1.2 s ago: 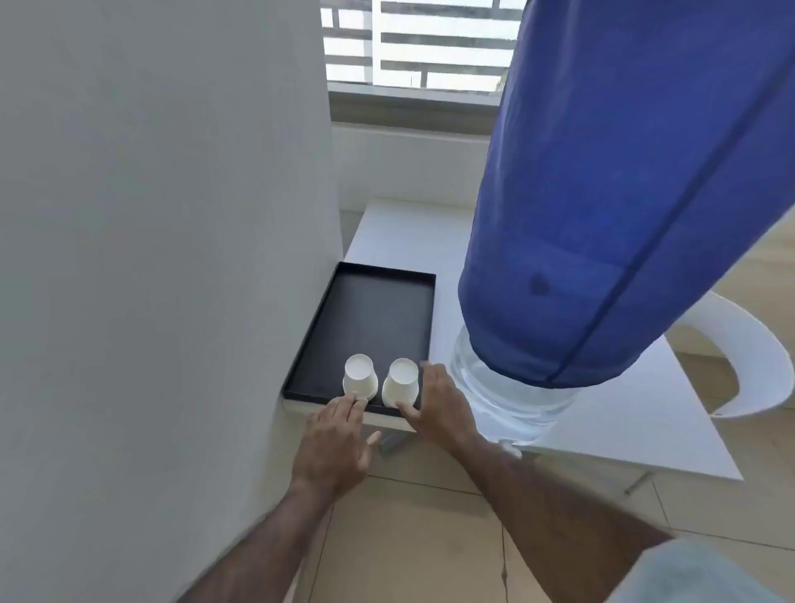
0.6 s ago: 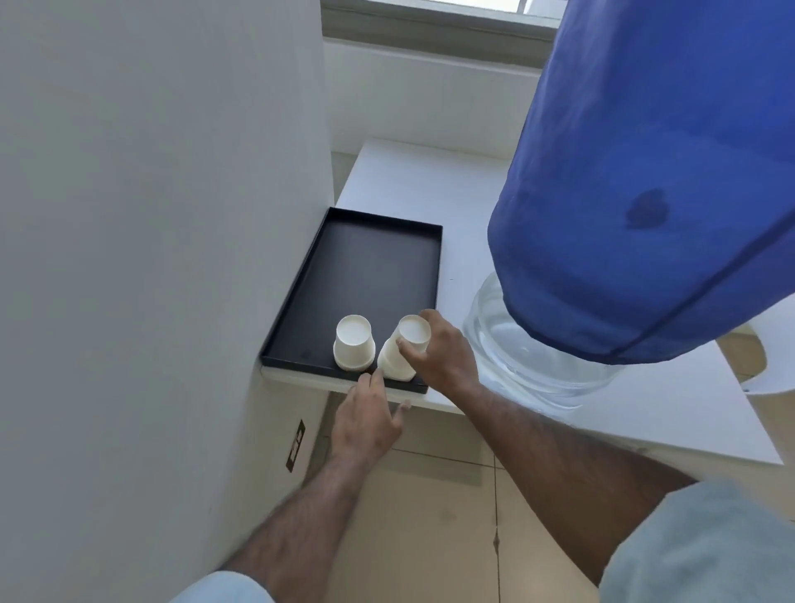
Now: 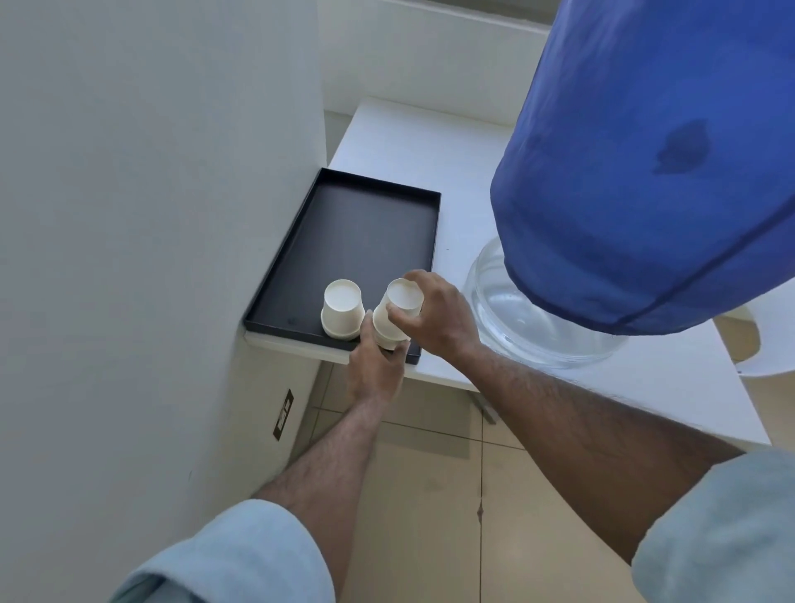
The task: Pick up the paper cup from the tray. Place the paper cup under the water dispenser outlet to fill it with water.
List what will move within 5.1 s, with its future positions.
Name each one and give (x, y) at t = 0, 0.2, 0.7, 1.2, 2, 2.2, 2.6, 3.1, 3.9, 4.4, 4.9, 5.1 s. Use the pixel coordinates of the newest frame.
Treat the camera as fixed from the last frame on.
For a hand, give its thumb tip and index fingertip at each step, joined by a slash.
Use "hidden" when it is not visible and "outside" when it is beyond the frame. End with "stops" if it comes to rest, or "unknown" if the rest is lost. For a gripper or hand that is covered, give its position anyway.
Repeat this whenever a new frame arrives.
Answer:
white paper cup: (401, 302) (400, 305) (400, 308) (402, 311) (445, 329) (463, 408) (490, 463) (516, 444) (504, 434) (499, 436) stops
left hand: (403, 340)/(369, 309) (406, 342)/(374, 313) (399, 346)/(375, 313) (400, 348)/(386, 316) (389, 383)/(389, 381) (404, 382)/(441, 399) (501, 465)/(480, 426) (542, 433)/(541, 407) (551, 401)/(540, 421) (552, 401)/(536, 416) stops
right hand: (389, 303)/(407, 280) (389, 305)/(404, 280) (384, 317)/(399, 294) (389, 322)/(401, 294) (425, 340)/(458, 301) (458, 417)/(483, 396) (466, 488)/(485, 451) (493, 446)/(518, 426) (491, 455)/(510, 425) (485, 455)/(508, 425) stops

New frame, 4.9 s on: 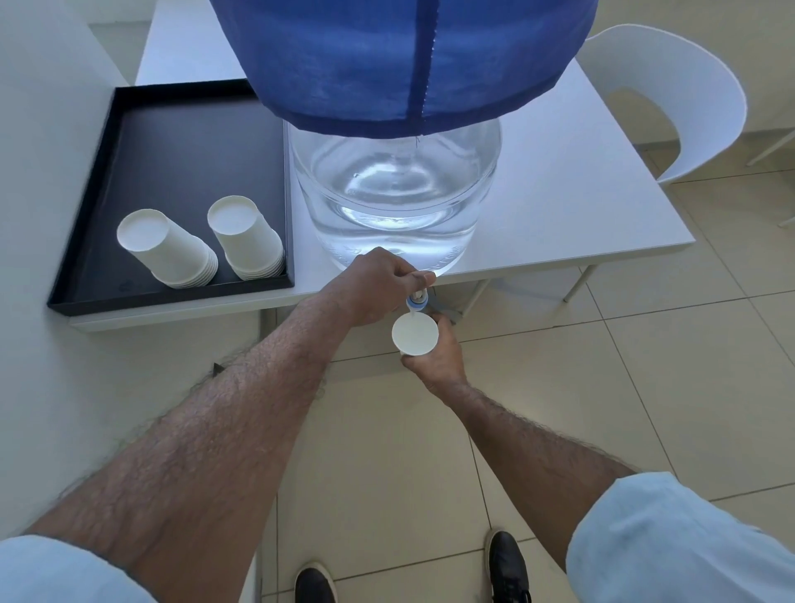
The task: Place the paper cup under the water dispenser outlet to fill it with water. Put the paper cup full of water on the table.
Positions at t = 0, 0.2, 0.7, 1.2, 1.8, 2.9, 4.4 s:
white paper cup: (415, 334) (414, 334) (415, 333) (414, 328) (416, 323) (421, 321) (436, 332)
left hand: (435, 270)/(424, 295) (435, 272)/(424, 297) (436, 274)/(426, 295) (437, 273)/(426, 296) (436, 276)/(428, 296) (433, 272)/(419, 296) (425, 332)/(415, 286)
right hand: (404, 358)/(422, 320) (403, 357)/(421, 320) (404, 357)/(422, 320) (401, 351)/(421, 315) (402, 346)/(423, 306) (405, 342)/(427, 304) (418, 353)/(442, 317)

